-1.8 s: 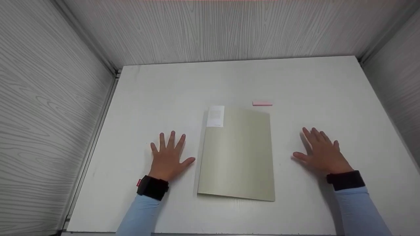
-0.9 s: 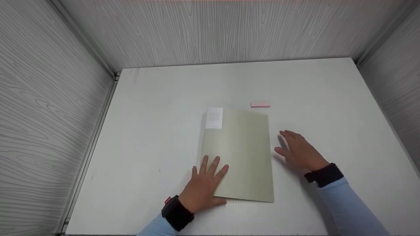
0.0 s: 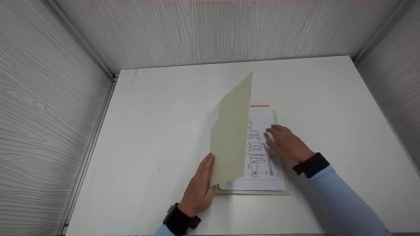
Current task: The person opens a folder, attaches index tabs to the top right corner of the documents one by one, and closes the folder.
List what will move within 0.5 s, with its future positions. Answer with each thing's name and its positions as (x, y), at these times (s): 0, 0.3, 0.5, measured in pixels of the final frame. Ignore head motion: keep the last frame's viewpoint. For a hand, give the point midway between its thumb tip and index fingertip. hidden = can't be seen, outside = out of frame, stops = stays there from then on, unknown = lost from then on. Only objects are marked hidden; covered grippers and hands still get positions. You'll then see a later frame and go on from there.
right hand: (263, 133) (252, 133) unknown

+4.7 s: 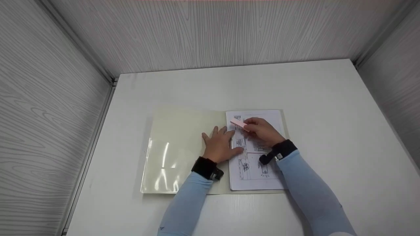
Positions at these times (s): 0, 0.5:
pink index tab pad: (240, 125) (237, 133)
left hand: (236, 136) (229, 127)

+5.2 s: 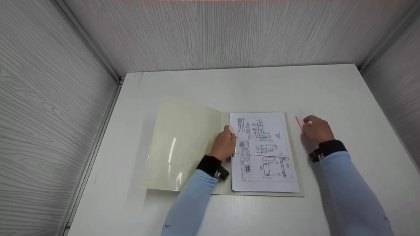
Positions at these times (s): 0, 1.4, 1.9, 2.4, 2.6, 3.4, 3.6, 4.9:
pale green folder: (207, 149) (207, 149) (207, 149) (207, 149) (207, 149) (207, 149) (207, 149) (198, 145)
single pink index tab: (232, 130) (234, 130) (235, 130) (236, 130) (238, 130) (245, 130) (246, 129) (264, 124)
left hand: (230, 127) (232, 129) (234, 129) (235, 129) (235, 129) (237, 131) (237, 132) (233, 150)
right hand: (302, 120) (264, 118) (234, 133) (235, 130) (235, 128) (237, 129) (238, 127) (259, 123)

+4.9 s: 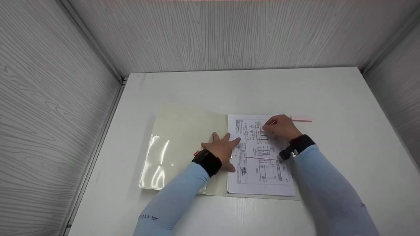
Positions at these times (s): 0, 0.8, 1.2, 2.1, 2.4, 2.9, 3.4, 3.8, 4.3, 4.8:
right hand: (261, 125) (268, 119) (268, 120) (268, 120) (268, 120) (269, 119) (274, 119) stops

